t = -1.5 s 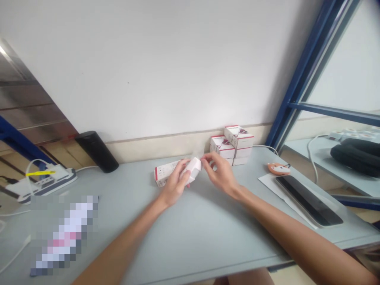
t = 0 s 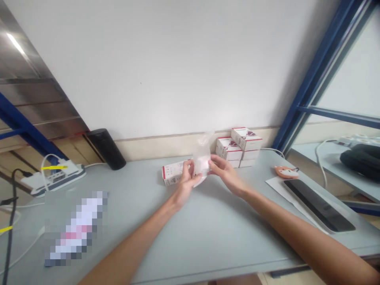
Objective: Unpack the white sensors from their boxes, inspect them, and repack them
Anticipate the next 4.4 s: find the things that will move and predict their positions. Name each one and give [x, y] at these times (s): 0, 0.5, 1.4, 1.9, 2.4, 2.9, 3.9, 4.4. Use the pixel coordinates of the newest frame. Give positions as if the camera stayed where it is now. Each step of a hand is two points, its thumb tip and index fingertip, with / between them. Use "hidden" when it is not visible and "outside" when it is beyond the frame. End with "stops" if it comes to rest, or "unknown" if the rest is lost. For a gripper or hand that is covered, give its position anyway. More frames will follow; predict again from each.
white motion sensor: [201, 169] [203, 169] [206, 170] [206, 179] [204, 175] [195, 162] [188, 158] [191, 159]
clear plastic bag: [202, 152] [201, 159] [204, 165] [204, 174] [203, 171] [193, 161] [187, 158] [189, 160]
left hand: [202, 173]/[197, 164] [204, 174]/[202, 164] [207, 179]/[205, 171] [207, 178]/[200, 166] [206, 177]/[203, 169] [190, 161]/[192, 158] [187, 163]/[186, 157] [192, 164]/[185, 153]
right hand: [209, 162]/[206, 157] [238, 138]/[235, 159] [229, 145]/[219, 141] [209, 169]/[202, 173] [207, 187]/[200, 170] [208, 163]/[207, 158] [201, 175]/[201, 176] [208, 163]/[210, 167]

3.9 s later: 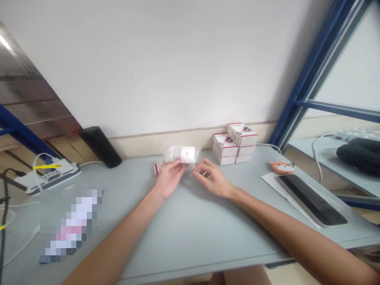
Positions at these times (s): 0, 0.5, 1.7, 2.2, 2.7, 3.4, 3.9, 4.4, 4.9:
white motion sensor: [183, 155] [185, 156] [194, 168] [197, 167] [196, 166] [197, 164] [192, 161] [190, 176] [202, 160]
clear plastic bag: [181, 155] [184, 157] [194, 166] [197, 166] [197, 166] [197, 164] [192, 161] [190, 176] [202, 160]
left hand: [181, 160]/[180, 154] [186, 162]/[180, 151] [187, 178]/[197, 161] [189, 175]/[198, 163] [197, 173]/[195, 161] [184, 160]/[192, 154] [180, 153]/[188, 161] [190, 160]/[193, 168] [189, 163]/[188, 154]
right hand: [194, 172]/[195, 173] [202, 161]/[204, 164] [202, 160]/[199, 157] [205, 158]/[206, 161] [209, 153]/[210, 157] [211, 160]/[210, 163] [207, 160]/[207, 162] [197, 188]/[188, 160] [196, 176]/[204, 147]

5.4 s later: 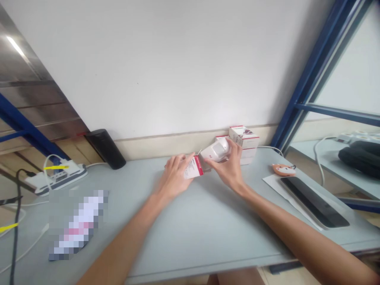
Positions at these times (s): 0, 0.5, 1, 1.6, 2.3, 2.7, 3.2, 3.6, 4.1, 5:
white and red sensor box: [191, 167] [191, 169] [199, 170] [203, 174] [191, 163] [180, 164] [170, 158] stops
white and red sensor box: [224, 140] [224, 140] [224, 140] [224, 140] [224, 140] [224, 140] [224, 140] [224, 140] [224, 147] [198, 168]
left hand: [193, 173]/[194, 154] [196, 174]/[189, 153] [202, 177]/[188, 151] [202, 178]/[194, 160] [185, 169]/[181, 154] [187, 176]/[194, 164] [173, 171]/[183, 160] [202, 184]/[209, 182] [195, 181]/[204, 183] [198, 171]/[192, 156]
right hand: [206, 160]/[225, 138] [201, 170]/[195, 164] [207, 162]/[204, 150] [208, 162]/[208, 160] [198, 176]/[201, 159] [209, 166]/[201, 165] [223, 160]/[217, 148] [224, 158]/[218, 147] [223, 157]/[219, 148] [208, 168]/[208, 155]

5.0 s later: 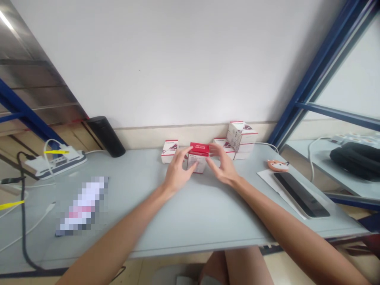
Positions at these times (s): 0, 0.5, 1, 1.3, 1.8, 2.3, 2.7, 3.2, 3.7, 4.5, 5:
white and red sensor box: [198, 158] [204, 160] [210, 170] [201, 164] [195, 160] [193, 159] [193, 155] [193, 155] [192, 157] [193, 155] [191, 154]
small white mounting bracket: hidden hidden hidden hidden [203, 162] [199, 159] [213, 143] hidden hidden hidden hidden
left hand: [197, 162]/[191, 147] [204, 172]/[198, 149] [203, 178]/[214, 171] [203, 173]/[207, 163] [198, 168]/[198, 163] [194, 166]/[198, 163] [193, 164]/[195, 160] [192, 163]/[193, 159] [193, 163]/[198, 159] [190, 162]/[197, 158] [190, 161]/[196, 156]
right hand: [207, 160]/[208, 147] [210, 161]/[212, 155] [209, 154]/[206, 152] [216, 153]/[210, 149] [213, 155]/[207, 152] [204, 159]/[202, 154] [215, 147]/[215, 144] [221, 146]/[220, 145] [207, 162]/[199, 159] [227, 148]/[227, 148] [214, 150]/[210, 148]

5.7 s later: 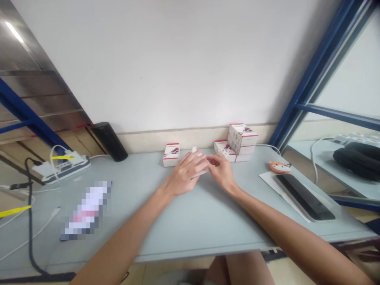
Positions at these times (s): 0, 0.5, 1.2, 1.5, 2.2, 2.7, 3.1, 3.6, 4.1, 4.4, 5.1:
white and red sensor box: [195, 161] [191, 160] [183, 164] stops
white motion sensor: hidden [215, 152] [210, 157] [199, 158] [212, 179] [192, 164] [196, 167] [200, 171] [205, 176] [206, 178] [204, 182]
clear plastic bag: hidden [219, 150] [212, 155] [202, 155] [238, 146] [211, 155] stops
left hand: [198, 172]/[209, 165] [194, 167]/[191, 152] [205, 166]/[201, 155] [196, 158]/[197, 156] [211, 181]/[214, 171] [187, 156]/[199, 154] [189, 162]/[195, 155] [194, 165]/[206, 164] [198, 170]/[212, 174] [198, 170]/[213, 172] [199, 173]/[213, 173]
right hand: [205, 160]/[204, 161] [231, 143]/[229, 144] [224, 148]/[226, 151] [214, 149]/[212, 150] [259, 137]/[260, 137] [220, 161]/[215, 160] [211, 154]/[208, 155] [214, 149]/[211, 155] [244, 131]/[238, 135] [261, 125]/[253, 130] [274, 130]/[265, 136]

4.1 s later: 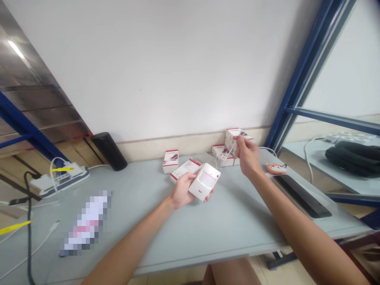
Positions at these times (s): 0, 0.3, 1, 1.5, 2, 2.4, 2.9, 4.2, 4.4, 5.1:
white motion sensor: [205, 181] [206, 183] [204, 187] [199, 181] [191, 169] [183, 164] [191, 170] [194, 171] [197, 172] [200, 171]
clear plastic bag: [211, 160] [211, 160] [211, 160] [211, 160] [211, 160] [212, 155] [218, 154] [213, 153] [213, 152] [201, 151]
left hand: [198, 175]/[211, 178] [198, 176]/[212, 176] [199, 179]/[212, 178] [192, 173]/[204, 173] [184, 166]/[197, 163] [177, 161]/[188, 157] [184, 166]/[196, 161] [191, 170]/[196, 160] [197, 173]/[199, 162] [202, 171]/[200, 167]
right hand: [239, 135]/[234, 140] [254, 129]/[248, 135] [267, 134]/[259, 139] [223, 152]/[219, 155] [211, 162]/[210, 152] [218, 155]/[212, 153] [236, 147]/[229, 141] [208, 164]/[205, 163] [210, 163]/[207, 159] [206, 163]/[201, 165]

